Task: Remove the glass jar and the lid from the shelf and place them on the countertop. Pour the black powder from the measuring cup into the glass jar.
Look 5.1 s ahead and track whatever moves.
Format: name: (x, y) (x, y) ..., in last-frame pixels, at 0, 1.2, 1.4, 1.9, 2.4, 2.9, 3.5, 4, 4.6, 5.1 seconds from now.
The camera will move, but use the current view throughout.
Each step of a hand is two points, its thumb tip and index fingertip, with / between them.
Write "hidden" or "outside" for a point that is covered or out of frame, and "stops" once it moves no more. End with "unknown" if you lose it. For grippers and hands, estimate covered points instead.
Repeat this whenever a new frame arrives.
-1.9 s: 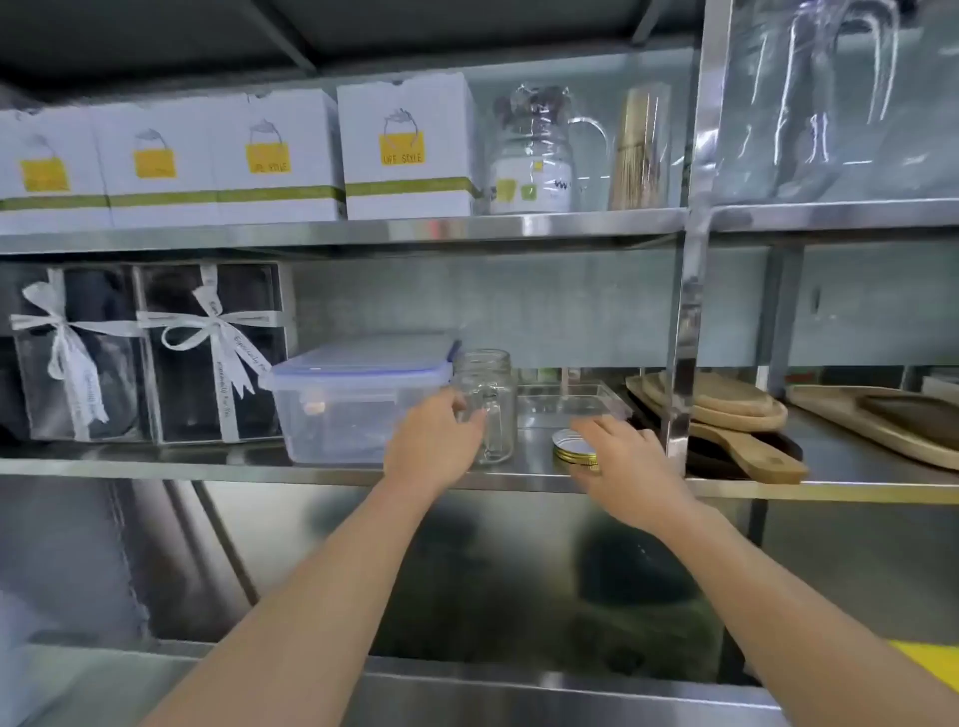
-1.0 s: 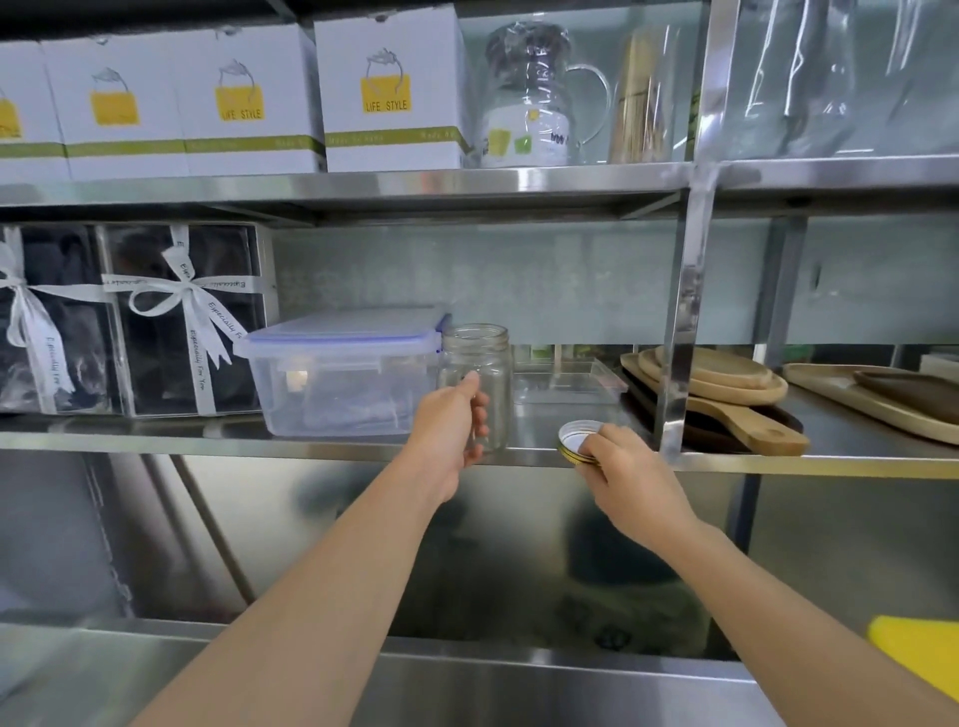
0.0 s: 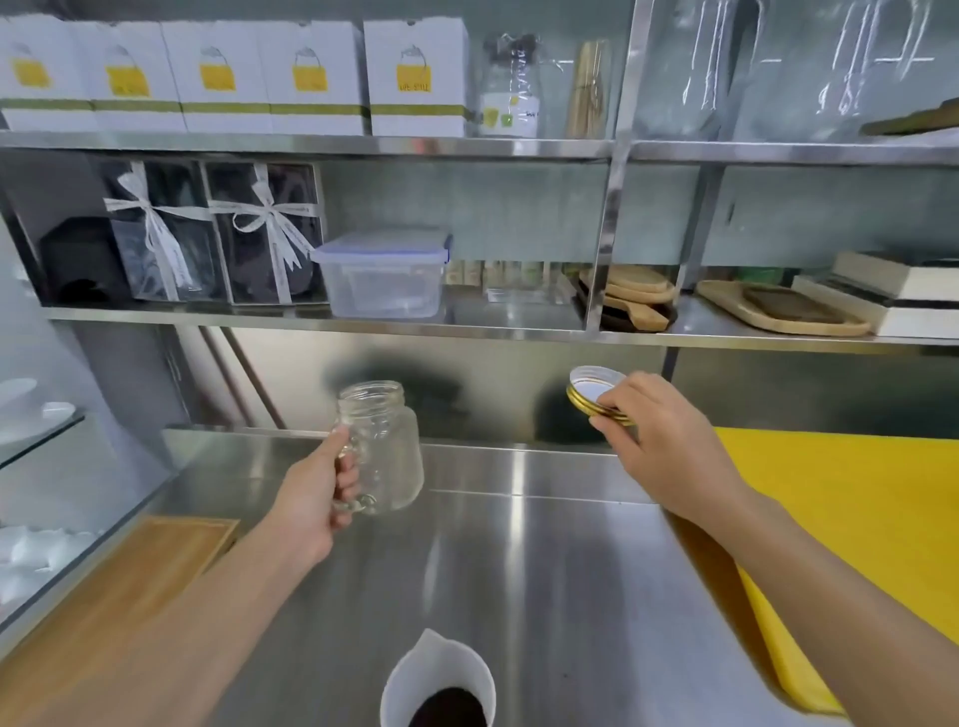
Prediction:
glass jar with handle: (382, 448) outside outside outside outside outside outside outside outside outside
gold metal jar lid: (598, 393) outside outside outside outside stops
translucent plastic measuring cup: (439, 693) (439, 693) (439, 693) (439, 693) (453, 698) (460, 713) (486, 723) (543, 686) (566, 670) (530, 670)
left hand: (349, 420)/(340, 463) outside outside outside outside outside outside outside outside outside
right hand: (599, 423)/(602, 410) outside outside outside outside outside outside (587, 681)/(587, 706) (540, 661)/(541, 663) (469, 683)/(466, 701)

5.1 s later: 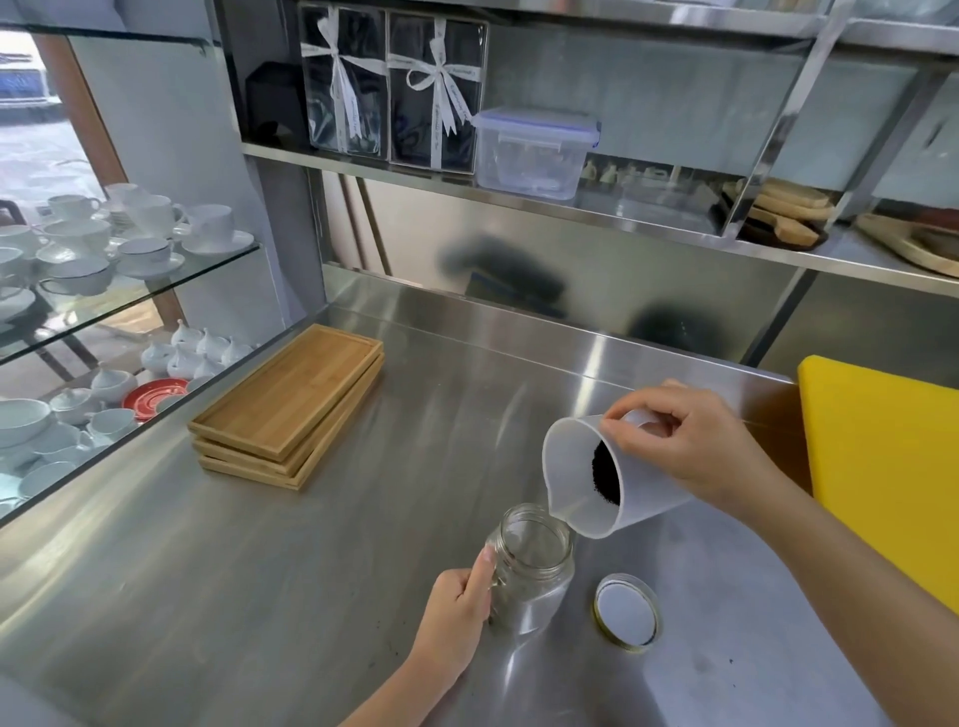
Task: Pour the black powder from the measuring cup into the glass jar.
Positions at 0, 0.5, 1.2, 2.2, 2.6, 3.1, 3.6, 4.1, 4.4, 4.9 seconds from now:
translucent plastic measuring cup: (617, 474) (598, 478) (583, 476) (567, 480) (562, 478) stops
right hand: (601, 426)/(603, 430) (573, 439)/(580, 443) (556, 444)/(565, 450) (533, 464)/(548, 464) (526, 469)/(544, 469) (512, 473)/(531, 475) (517, 474)/(536, 474) (519, 489)/(537, 488) (520, 484)/(539, 482) (520, 480)/(539, 478)

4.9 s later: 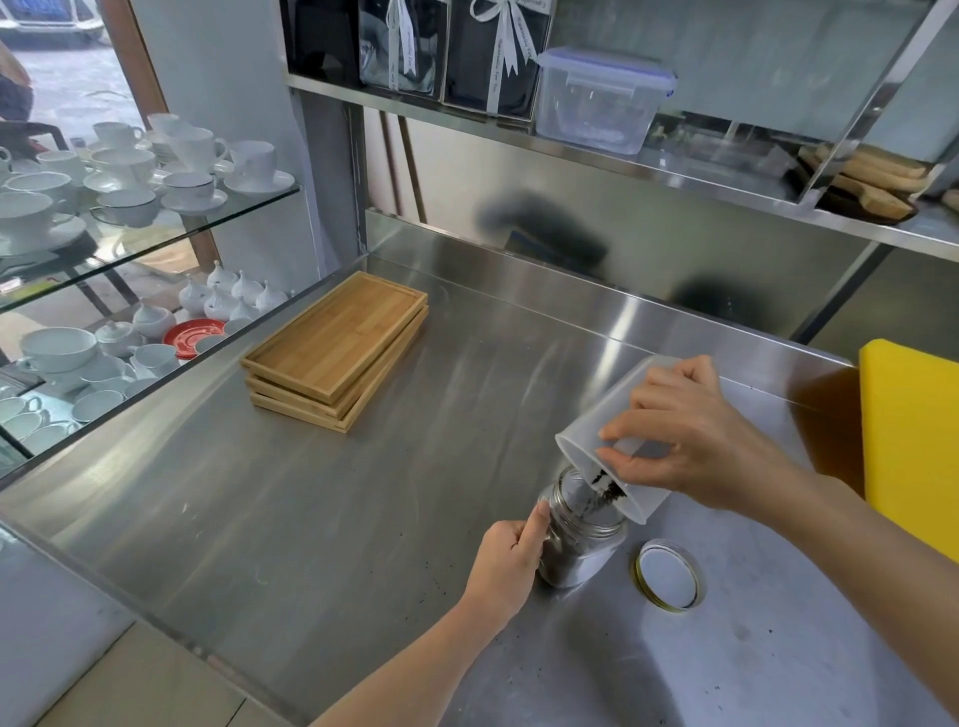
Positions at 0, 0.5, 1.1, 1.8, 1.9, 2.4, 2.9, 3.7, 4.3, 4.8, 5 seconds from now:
translucent plastic measuring cup: (631, 438) (628, 434) (627, 435) (620, 430) (619, 431) (618, 432) (624, 435) (626, 437) (628, 435) (671, 441) (687, 447)
right hand: (599, 437)/(613, 437) (592, 434)/(609, 436) (591, 441)/(609, 442) (592, 432)/(605, 442) (587, 432)/(605, 443) (588, 440)/(608, 453) (594, 457)/(611, 459) (593, 456)/(611, 465) (600, 460)/(614, 471) (671, 432)/(659, 437) (715, 409)/(714, 418)

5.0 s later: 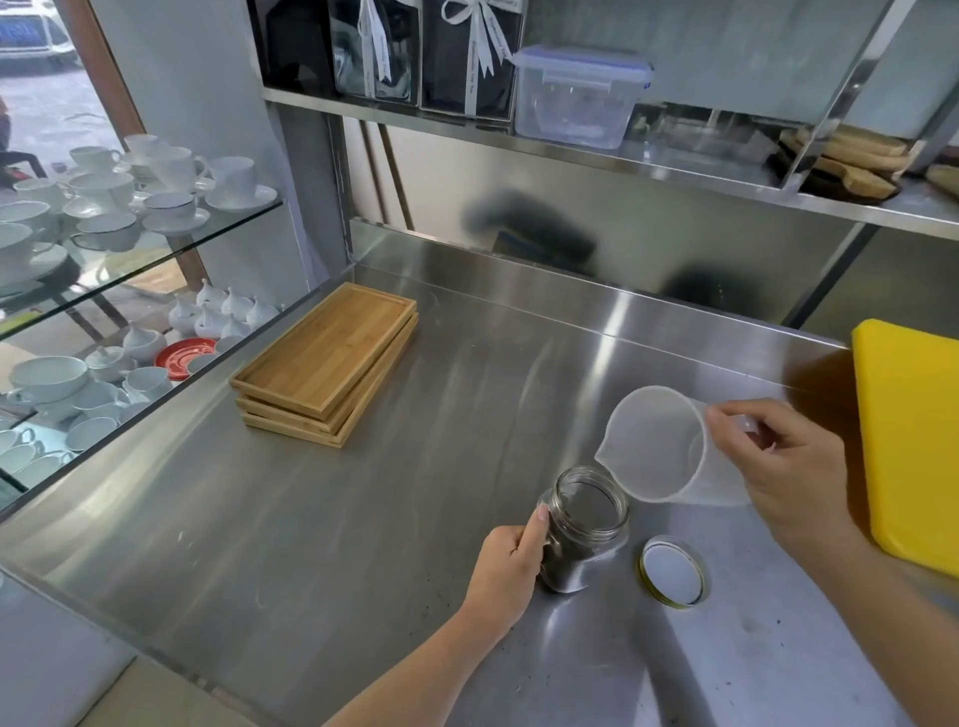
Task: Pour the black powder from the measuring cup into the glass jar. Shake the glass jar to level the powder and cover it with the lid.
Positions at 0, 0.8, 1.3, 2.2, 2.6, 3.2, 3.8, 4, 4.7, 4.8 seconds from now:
glass jar with handle: (583, 529) (584, 531) (582, 532) (579, 528) (593, 540) (590, 528) (585, 528) (588, 532) (572, 511) (561, 507)
translucent plastic measuring cup: (679, 448) (752, 485) (800, 501) stops
left hand: (547, 511)/(513, 556) (550, 512)/(513, 560) (544, 510)/(512, 557) (550, 513)/(566, 505) (539, 495)/(556, 508) (499, 419)/(532, 431) (523, 462)/(568, 481) (544, 471)/(581, 498) (549, 469)/(602, 494) (536, 468)/(588, 489)
right hand: (707, 406)/(706, 415) (793, 497)/(795, 498) (811, 482)/(814, 479) (551, 571)/(599, 472) (560, 582)/(603, 498) (555, 583)/(602, 488) (551, 588)/(597, 481) (549, 597)/(602, 480) (612, 474)/(572, 484) (631, 469)/(589, 474)

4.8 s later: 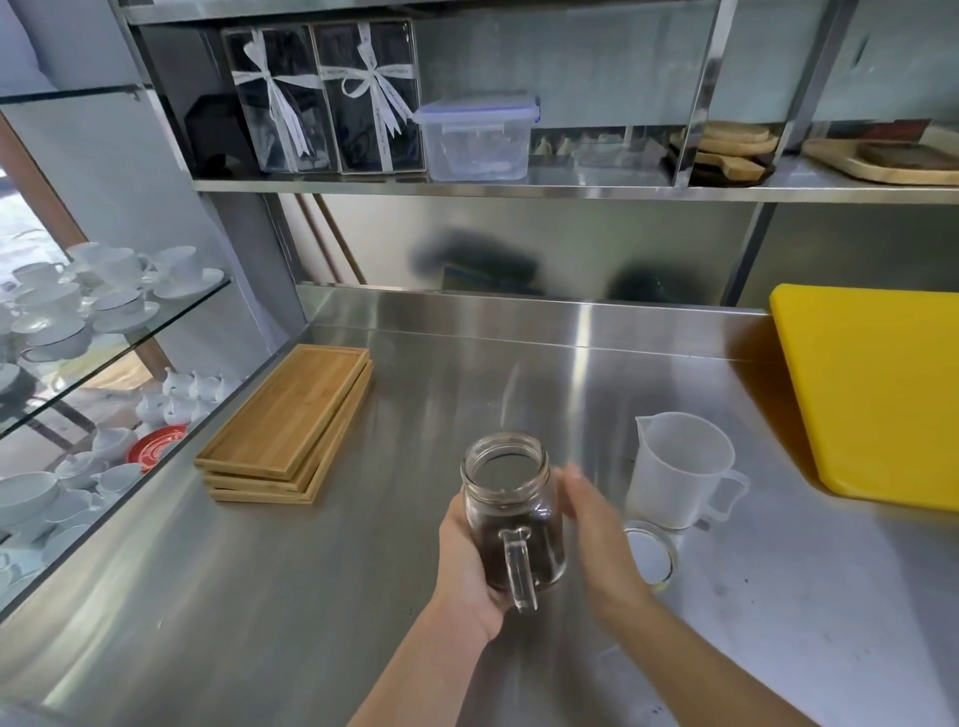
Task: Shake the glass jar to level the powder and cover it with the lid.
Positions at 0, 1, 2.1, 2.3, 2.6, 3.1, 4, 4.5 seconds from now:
glass jar with handle: (512, 513) (532, 573) (532, 574) (533, 573) (534, 573) (535, 583) (531, 595) (531, 594)
gold metal jar lid: (644, 556) (644, 556) (632, 558) (615, 530) (583, 488) (535, 511) (524, 542) (521, 544)
left hand: (484, 481)/(535, 491) (498, 516)/(521, 534) (498, 524)/(531, 540) (498, 522)/(530, 540) (497, 522)/(524, 534) (498, 530)/(528, 534) (519, 567)/(510, 521) (571, 616)/(519, 519)
right hand: (565, 464)/(531, 476) (555, 518)/(519, 530) (611, 564)/(603, 512) (585, 525)/(589, 494) (556, 493)/(598, 483) (515, 549)/(565, 525) (506, 580)/(501, 512) (506, 583)/(492, 499)

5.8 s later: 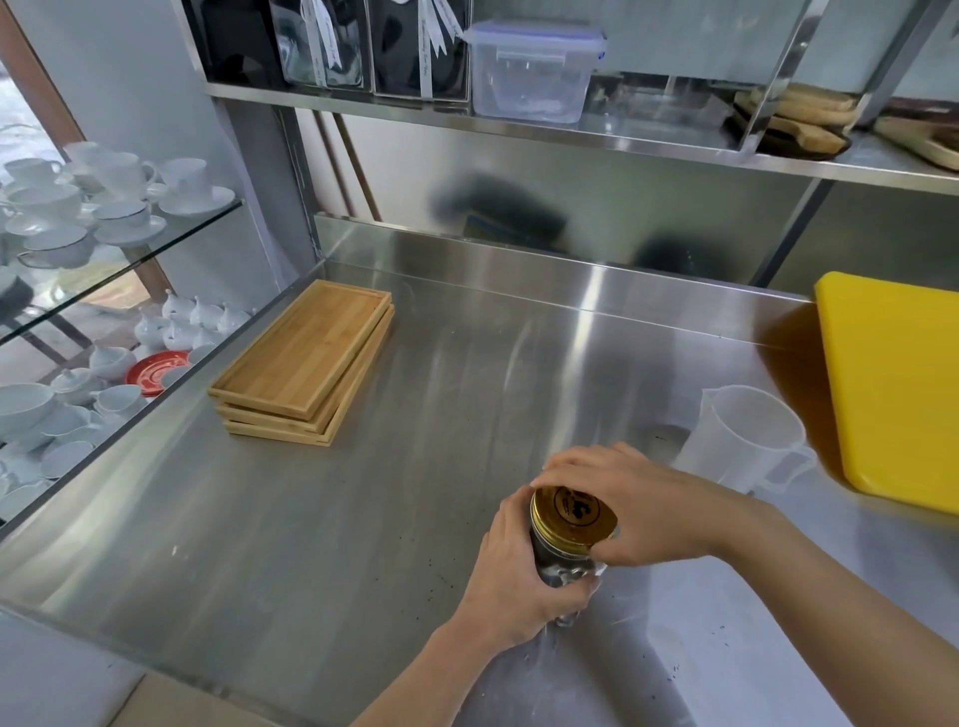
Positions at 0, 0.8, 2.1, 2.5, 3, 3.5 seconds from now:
left hand: (606, 575)/(558, 485) (606, 572)/(559, 487) (604, 574)/(559, 488) (585, 588)/(566, 499) (593, 588)/(579, 492) (603, 592)/(547, 492)
right hand: (570, 548)/(516, 480) (559, 547)/(521, 477) (548, 549)/(529, 464) (555, 559)/(523, 480) (535, 550)/(556, 492) (522, 517)/(579, 502)

